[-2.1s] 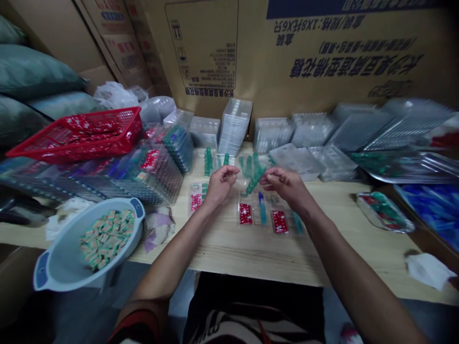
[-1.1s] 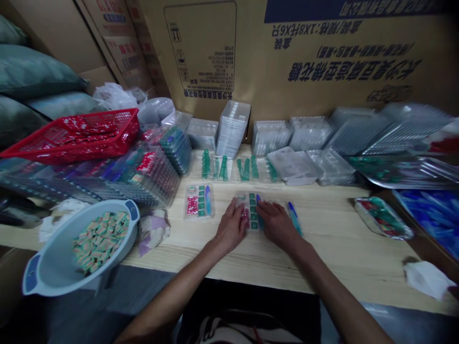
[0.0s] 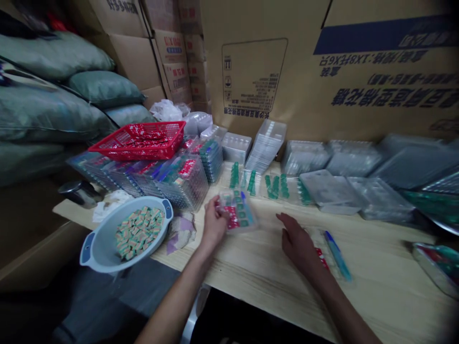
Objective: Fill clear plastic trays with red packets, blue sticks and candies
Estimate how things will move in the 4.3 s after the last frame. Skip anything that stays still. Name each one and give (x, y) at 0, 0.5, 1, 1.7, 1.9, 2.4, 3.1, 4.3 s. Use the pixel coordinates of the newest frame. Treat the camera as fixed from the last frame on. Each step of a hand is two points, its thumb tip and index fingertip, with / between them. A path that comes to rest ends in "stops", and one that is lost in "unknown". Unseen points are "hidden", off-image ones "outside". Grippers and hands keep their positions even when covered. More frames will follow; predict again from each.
filled clear plastic tray: (237, 212) (225, 204) (221, 204) (226, 205) (226, 205) (226, 205) hidden (199, 236)
filled clear plastic tray: (328, 255) (328, 255) (328, 255) (328, 255) (326, 253) (326, 257) (220, 207) (199, 233)
clear lid with green strip: (241, 210) (228, 200) (222, 199) (229, 204) (229, 204) (229, 204) hidden hidden
clear lid with green strip: (252, 183) (252, 183) (252, 184) (343, 239) (336, 253) (334, 255) (222, 206) (204, 230)
bunch of clear lids with green strips: (236, 176) (236, 176) (236, 176) (236, 176) (236, 176) (236, 176) (236, 176) (244, 200)
left hand: (228, 213)/(221, 198) (236, 213)/(227, 197) (235, 225)/(230, 201) (321, 243)/(310, 221) (318, 250)/(302, 223) (318, 261)/(312, 237) (210, 208)/(206, 197) (205, 253)/(206, 236)
right hand: (285, 231)/(276, 216) (251, 197)/(246, 182) (262, 194)/(253, 186) (344, 218)/(331, 207) (341, 223)/(329, 213) (348, 259)/(341, 244) (232, 208)/(230, 201) (233, 193)/(230, 186)

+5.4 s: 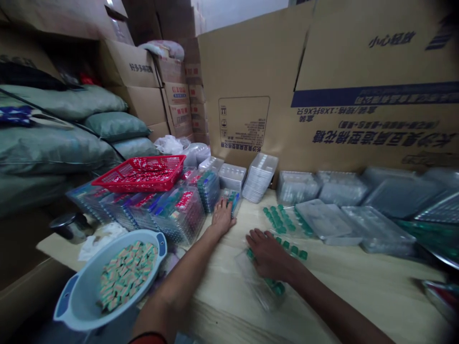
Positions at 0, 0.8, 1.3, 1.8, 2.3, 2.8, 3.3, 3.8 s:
bunch of clear lids with green strips: (273, 265) (265, 260) (270, 252) (255, 224) stops
stack of empty clear trays: (377, 228) (377, 228) (377, 228) (377, 228) (373, 218) (365, 218) (411, 223) (303, 291)
left hand: (235, 219)/(231, 202) (241, 208)/(243, 202) (268, 275)/(254, 239) (246, 245)/(244, 225) (265, 298)/(271, 283) (266, 298)/(268, 284) (277, 302)/(279, 291) (305, 300)/(298, 295)
right hand: (256, 261)/(247, 238) (266, 252)/(261, 235) (321, 276)/(320, 258) (285, 270)/(281, 249) (382, 231)/(395, 217) (354, 225)/(378, 214) (433, 227)/(401, 225) (311, 321)/(313, 281)

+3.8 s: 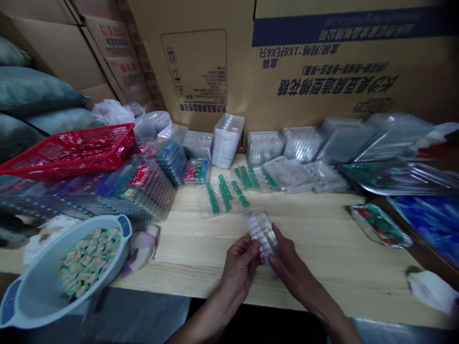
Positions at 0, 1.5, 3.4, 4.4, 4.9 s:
stack of empty clear trays: (263, 236) (277, 246) (304, 237) (319, 207) (327, 172)
left hand: (260, 243)/(257, 241) (272, 245)/(268, 246) (294, 242)/(285, 247) (224, 239)/(216, 242) (231, 262)/(225, 240)
right hand: (267, 257)/(271, 227) (276, 268)/(277, 232) unknown

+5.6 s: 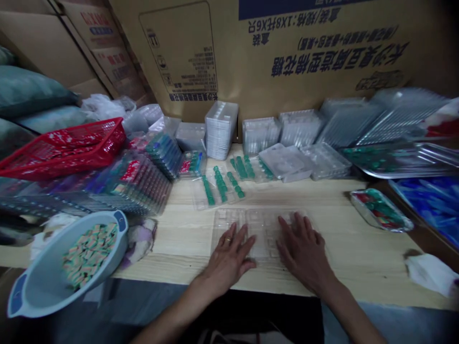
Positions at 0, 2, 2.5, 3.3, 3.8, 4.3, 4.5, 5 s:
clear plastic tray: (298, 234) hidden hidden (307, 232) stops
red packet: hidden hidden hidden (219, 194) (216, 233) stops
red packet: hidden hidden hidden (229, 195) (272, 201) (260, 224) (254, 230) (261, 240)
red packet: hidden hidden hidden (232, 196) (277, 198) (267, 223) (325, 214) (297, 238)

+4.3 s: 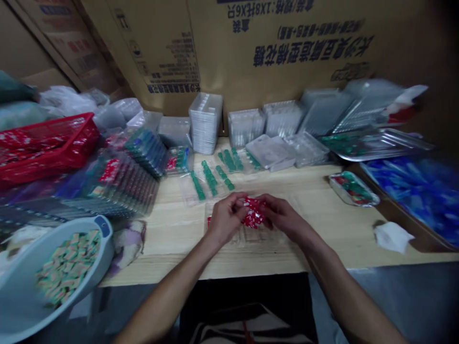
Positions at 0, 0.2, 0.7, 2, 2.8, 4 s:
red packet: (250, 213) (246, 219) (253, 228) (245, 226) stops
red packet: (257, 210) (308, 196) (285, 222) (290, 219) stops
blue stick: hidden hidden hidden hidden (340, 182) (265, 224)
blue stick: hidden hidden hidden hidden (349, 185) (298, 201)
left hand: (248, 208)/(247, 195) (246, 217)/(244, 206) (250, 230)/(254, 220) (244, 243)/(251, 234) (245, 245)/(252, 236) (252, 245)/(258, 232)
right hand: (257, 207)/(256, 206) (307, 194)/(305, 188) (301, 211)/(285, 200) (393, 174)/(392, 171) (336, 179)/(338, 183) (290, 196)/(295, 196)

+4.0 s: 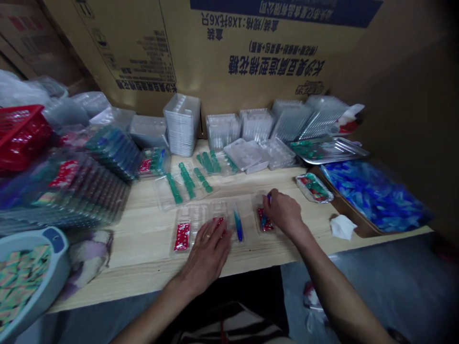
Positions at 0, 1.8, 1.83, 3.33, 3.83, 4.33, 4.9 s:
clear plastic tray: (270, 216) (270, 216) (270, 216) (270, 216) (270, 216) (261, 217) (258, 217)
blue stick: (269, 203) (280, 210) stops
blue stick: hidden (322, 176) (314, 188) (203, 231) stops
left hand: (227, 248)/(233, 234) (206, 263)/(203, 231) (203, 263)/(199, 231) (208, 255)/(209, 229) (13, 274)/(23, 257) unknown
right hand: (263, 198)/(267, 198) (296, 185)/(292, 177) (296, 185)/(292, 177) (250, 203)/(243, 195) unknown

